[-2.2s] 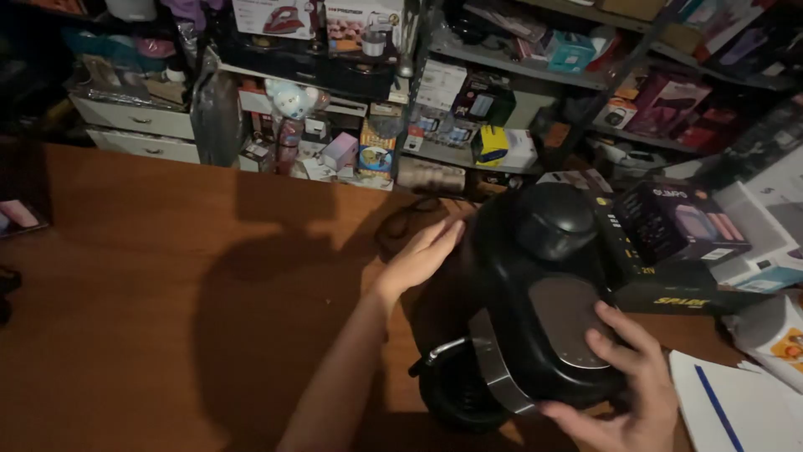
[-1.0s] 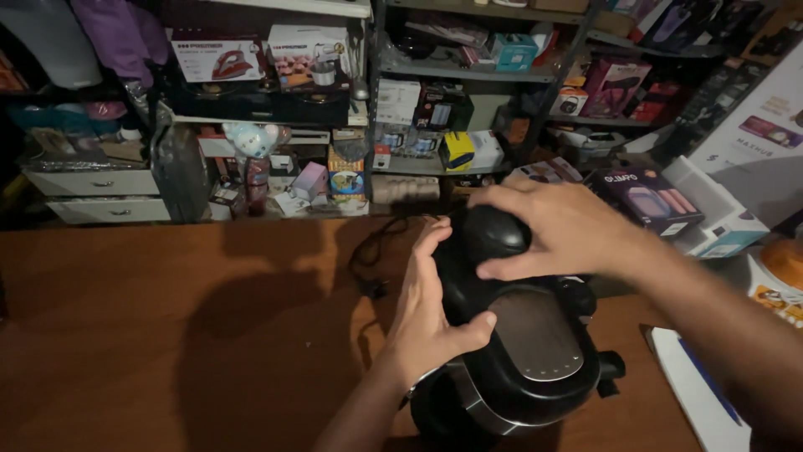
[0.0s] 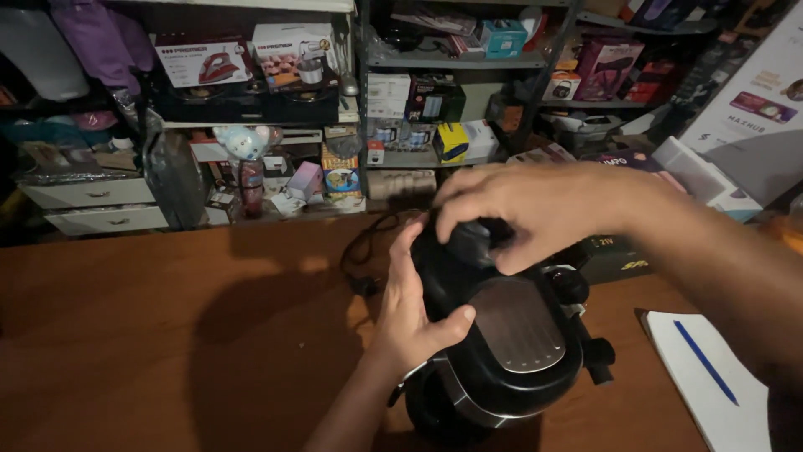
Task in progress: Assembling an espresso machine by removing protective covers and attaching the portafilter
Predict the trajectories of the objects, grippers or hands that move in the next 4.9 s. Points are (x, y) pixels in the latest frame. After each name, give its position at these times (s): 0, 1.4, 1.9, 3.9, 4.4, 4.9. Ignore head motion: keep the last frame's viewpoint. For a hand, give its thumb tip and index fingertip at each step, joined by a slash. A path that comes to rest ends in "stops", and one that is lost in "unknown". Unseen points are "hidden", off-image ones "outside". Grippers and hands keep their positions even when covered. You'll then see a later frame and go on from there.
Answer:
black espresso machine: (492, 326) (502, 301) stops
round black boiler cap: (477, 239) (583, 206) (587, 271) hidden hidden hidden
left hand: (468, 309)/(420, 225) (469, 310)/(441, 228) (475, 299)/(476, 256) (482, 266)/(474, 254) (510, 273)/(442, 260) (506, 287)/(437, 259)
right hand: (504, 260)/(443, 243) (656, 192)/(593, 146) (631, 219)/(565, 219) (597, 373)/(551, 374) (579, 379)/(540, 388) (578, 371)/(545, 384)

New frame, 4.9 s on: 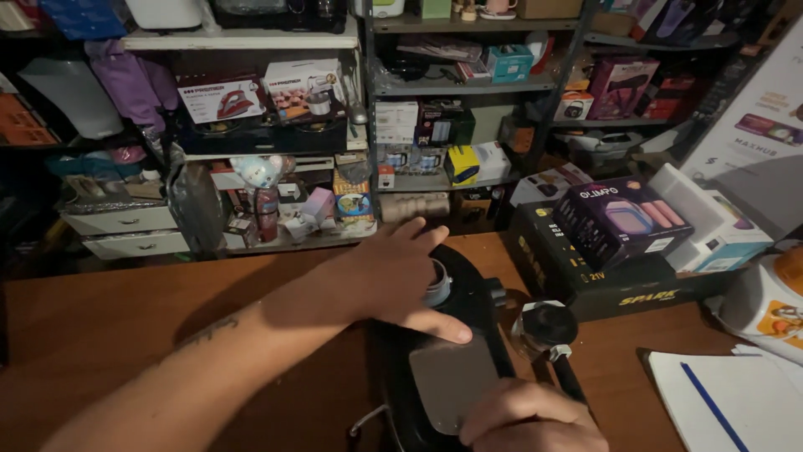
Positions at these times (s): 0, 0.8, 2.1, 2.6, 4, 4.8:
round black boiler cap: hidden hidden hidden hidden (576, 346) (620, 366)
left hand: (460, 337)/(404, 299) (459, 337)/(396, 307) (472, 333)/(402, 309) (473, 323)/(403, 307) (355, 309)/(356, 311) (276, 363)/(309, 380)
right hand: outside (502, 450)/(471, 448) (487, 445)/(461, 441) (489, 444)/(466, 441) (638, 341)/(555, 289) (681, 369)/(604, 317)

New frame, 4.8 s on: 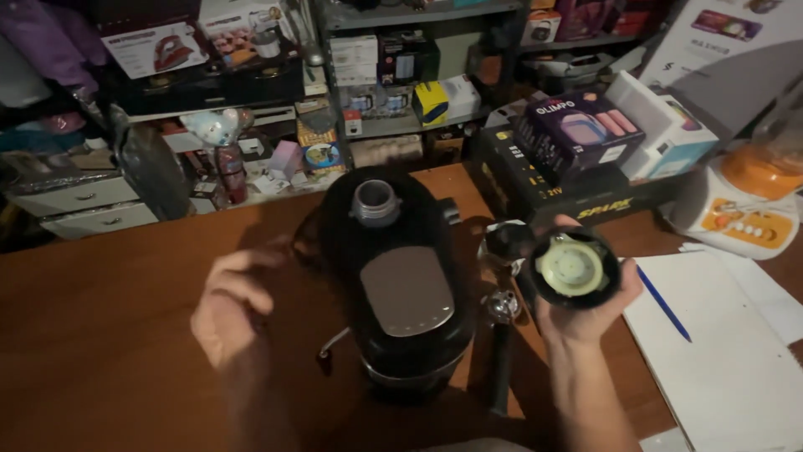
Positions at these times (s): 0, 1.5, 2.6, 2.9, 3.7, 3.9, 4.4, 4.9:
black espresso machine: (399, 282) (415, 269) (394, 273) (391, 281) (399, 281) (399, 281) (397, 278) (390, 276)
round black boiler cap: (575, 267) (533, 337) hidden hidden (551, 330) (523, 308) (512, 360) (530, 377)
left hand: (220, 296)/(265, 312) (350, 336)/(333, 240) (346, 282)/(314, 243) (367, 308)/(306, 257) (345, 318)/(313, 249) (316, 302)/(307, 244) (359, 214)/(366, 166) (370, 231)/(384, 179)
right hand: (629, 261)/(560, 223) (542, 359)/(531, 263) (371, 394)/(348, 361) (386, 407)/(375, 392) (577, 348)/(530, 282) (543, 311)/(515, 274) (539, 339)/(488, 343) (564, 350)/(489, 342)

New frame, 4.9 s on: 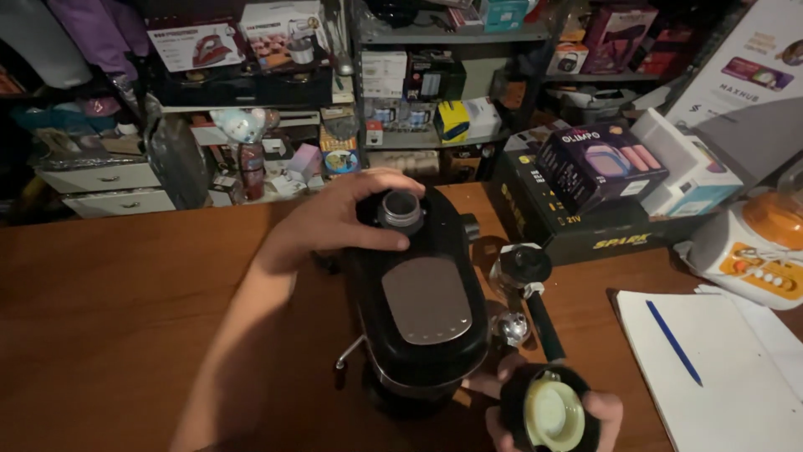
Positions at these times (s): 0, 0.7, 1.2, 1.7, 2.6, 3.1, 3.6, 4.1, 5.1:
black espresso machine: (414, 291) (395, 274) (375, 277) (367, 283) (364, 296) (368, 299) stops
round black boiler cap: (550, 411) (546, 278) (564, 268) (476, 239) (349, 242) (353, 248) (354, 244) (344, 242) (346, 245)
left hand: (403, 245)/(421, 195) (361, 320)/(337, 223) (310, 342)/(282, 220) (333, 346)/(299, 218) (332, 345)/(294, 207) stops
right hand: (587, 387)/(508, 370) (570, 265)/(523, 256) (581, 266)/(537, 227) (473, 270)/(464, 194) (366, 291)/(280, 264) (374, 262)/(293, 283) (322, 293)/(310, 214) (322, 241)/(288, 188) (345, 231)/(328, 150)

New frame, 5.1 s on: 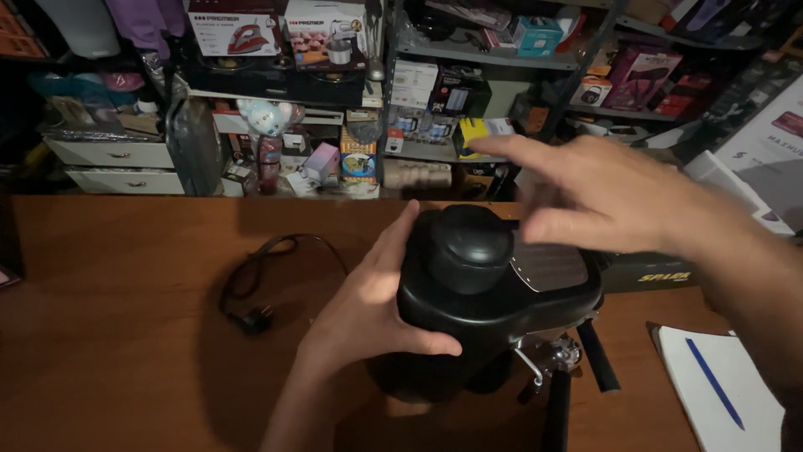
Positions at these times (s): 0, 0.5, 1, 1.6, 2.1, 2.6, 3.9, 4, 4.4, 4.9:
black espresso machine: (483, 301) (484, 302) (491, 306) (488, 309) (486, 306) (474, 298) (455, 294) (454, 288) (473, 286) (440, 272)
round black boiler cap: (470, 247) (469, 248) (470, 251) (464, 254) (455, 257) (440, 256) (440, 179) stops
left hand: (453, 353)/(407, 203) (453, 354)/(408, 200) (456, 355)/(411, 200) (459, 355)/(420, 198) (457, 355)/(404, 202) (456, 344)/(401, 202) (459, 407)/(367, 331) (456, 395)/(365, 328) (418, 333)/(361, 258) (356, 227)/(368, 207)
right hand: (528, 233)/(472, 150) (499, 278)/(476, 227) (472, 291)/(460, 235) (467, 308)/(432, 210) (443, 295)/(425, 258) (426, 263)/(424, 229) (565, 238)/(508, 216) (561, 238)/(521, 217) (582, 284)/(548, 250) (488, 370)/(521, 302)

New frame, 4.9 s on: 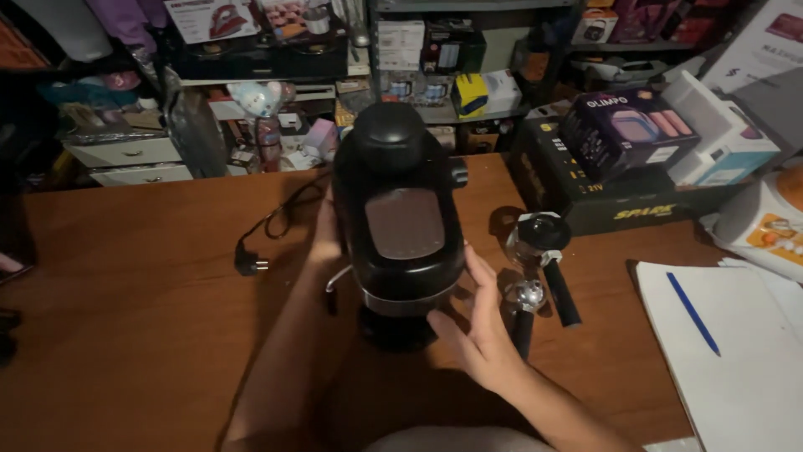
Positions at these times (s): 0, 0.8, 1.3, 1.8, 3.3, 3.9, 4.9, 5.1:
portafilter with black handle: (524, 316) (542, 323) (532, 347) (548, 342) (543, 350) (529, 345) (466, 343) (468, 329)
metal filter basket: hidden hidden (473, 330) (482, 362) (521, 311) (492, 311) (439, 331) (442, 320)
left hand: (329, 193)/(343, 173) (307, 292)/(333, 291) (440, 354)/(434, 347) (503, 380)/(490, 336) (533, 343)/(517, 286) (511, 339)/(486, 293) (438, 377)/(405, 346) (394, 355)/(370, 336)
right hand: (440, 313)/(469, 247) (532, 363)/(539, 314) (551, 368)/(533, 332) (567, 361)/(531, 333) (567, 378)/(527, 344) (625, 367)/(535, 333) (464, 358)/(471, 343) (463, 339)/(473, 326)

